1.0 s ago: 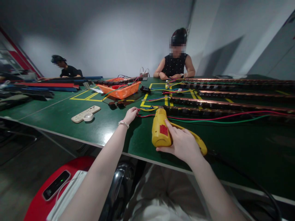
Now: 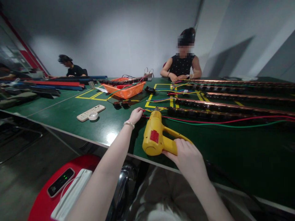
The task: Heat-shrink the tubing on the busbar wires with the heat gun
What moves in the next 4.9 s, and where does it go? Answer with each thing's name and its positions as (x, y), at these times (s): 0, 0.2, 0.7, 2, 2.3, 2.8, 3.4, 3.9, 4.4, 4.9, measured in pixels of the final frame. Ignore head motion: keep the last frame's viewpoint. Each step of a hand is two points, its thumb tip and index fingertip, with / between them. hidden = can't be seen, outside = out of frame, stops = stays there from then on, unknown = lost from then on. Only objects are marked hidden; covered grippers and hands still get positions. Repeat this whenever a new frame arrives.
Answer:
yellow heat gun: (158, 136) (150, 136) (144, 135) (171, 133) (168, 133) (151, 136) (145, 136) (158, 137) (170, 133) (161, 136)
bunch of colored busbar wires: (149, 112) (157, 112) (155, 112) (152, 113) (152, 113) (157, 111) (155, 112) (152, 111) stops
right hand: (163, 151)/(175, 148) (155, 150)/(166, 146) (154, 148)/(160, 143) (175, 146)/(189, 146) (173, 146)/(186, 147) (157, 149)/(168, 147) (151, 149)/(161, 146) (167, 149)/(174, 146) (178, 146)/(187, 143) (169, 150)/(178, 146)

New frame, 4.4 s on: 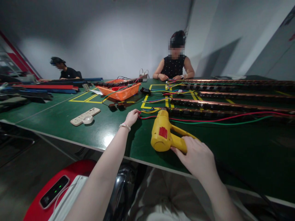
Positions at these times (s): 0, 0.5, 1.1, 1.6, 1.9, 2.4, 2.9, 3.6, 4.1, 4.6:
yellow heat gun: (165, 133) (157, 136) (138, 138) (148, 138) (158, 137) (166, 135) (165, 135) (160, 137) (146, 138) (151, 139)
left hand: (137, 113)/(140, 114) (137, 113)/(140, 113) (140, 112)/(140, 113) (137, 113)/(140, 113) (137, 113)/(140, 113) (137, 113)/(140, 113) (138, 110)/(140, 114) stops
right hand: (173, 146)/(182, 142) (165, 150)/(173, 146) (146, 151)/(154, 147) (155, 151)/(164, 145) (167, 150)/(176, 144) (180, 131)/(177, 131) (161, 115)/(165, 111) (154, 117)/(159, 112) (141, 117)/(146, 111) (147, 118)/(151, 112)

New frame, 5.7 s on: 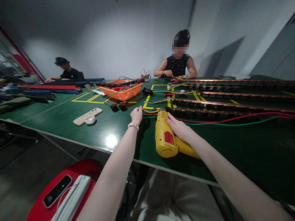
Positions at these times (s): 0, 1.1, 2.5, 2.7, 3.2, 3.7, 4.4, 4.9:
yellow heat gun: (170, 138) (152, 142) (172, 139) (173, 139) (172, 138) (158, 139) stops
bunch of colored busbar wires: (150, 112) (152, 112) (153, 114) (154, 114) (154, 113) (155, 110) stops
left hand: (141, 106)/(144, 112) (137, 104)/(144, 111) (150, 116)/(148, 110) (150, 117)/(150, 114) (150, 115)/(150, 111) (146, 110)/(148, 107) (149, 109)/(148, 110) (149, 110)/(148, 109)
right hand: (166, 117)/(168, 113) (149, 121)/(151, 115) (168, 118)/(171, 114) (169, 118)/(170, 114) (167, 118)/(169, 114) (154, 119)/(156, 113) (158, 119)/(155, 114) unknown

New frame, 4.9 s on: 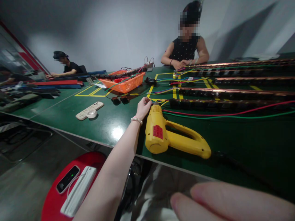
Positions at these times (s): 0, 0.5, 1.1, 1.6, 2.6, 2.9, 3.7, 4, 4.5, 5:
yellow heat gun: (161, 131) (161, 131) (160, 132) (156, 129) (174, 128) (173, 128) (177, 128) (178, 128) (169, 133) (158, 134)
bunch of colored busbar wires: (159, 103) (158, 102) (158, 102) (160, 103) (153, 105) (154, 105) (156, 105) (157, 105) (155, 103) (159, 103)
left hand: (151, 102)/(151, 101) (150, 101)/(151, 100) (146, 98)/(149, 101) (145, 98)/(148, 101) (148, 98)/(149, 101) (150, 99)/(150, 103) (152, 100)/(150, 103) (152, 99)/(150, 104) (147, 97)/(151, 104) (144, 96)/(150, 103)

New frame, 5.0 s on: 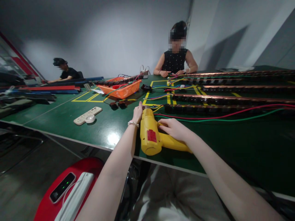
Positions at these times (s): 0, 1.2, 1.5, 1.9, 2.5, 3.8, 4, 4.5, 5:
yellow heat gun: (154, 136) (175, 130) (170, 134) (153, 134) (157, 135) (167, 132) (171, 130) (169, 133) (155, 135)
right hand: (159, 126)/(156, 127) (177, 123)/(175, 125) (170, 120)/(169, 125) (154, 120)/(156, 127) (160, 127)/(161, 129) (169, 125)/(167, 126) (174, 123)/(172, 123) (171, 128)/(169, 126) (156, 129)/(159, 128)

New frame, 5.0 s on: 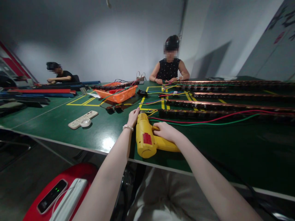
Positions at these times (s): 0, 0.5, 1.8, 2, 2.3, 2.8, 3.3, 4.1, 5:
yellow heat gun: (149, 138) (156, 136) (150, 137) (152, 137) (162, 134) (167, 133) (152, 137) (166, 132) (154, 136)
bunch of colored busbar wires: (151, 114) (149, 111) (151, 112) (150, 112) (145, 115) (147, 115) (152, 112) (147, 115) (153, 112)
right hand: (150, 132)/(153, 131) (157, 131)/(159, 131) (151, 131)/(154, 132) (153, 131)/(156, 132) (165, 128)/(164, 129) (169, 128)/(167, 128) (153, 131)/(155, 131) (169, 128)/(167, 128) (156, 130)/(157, 129)

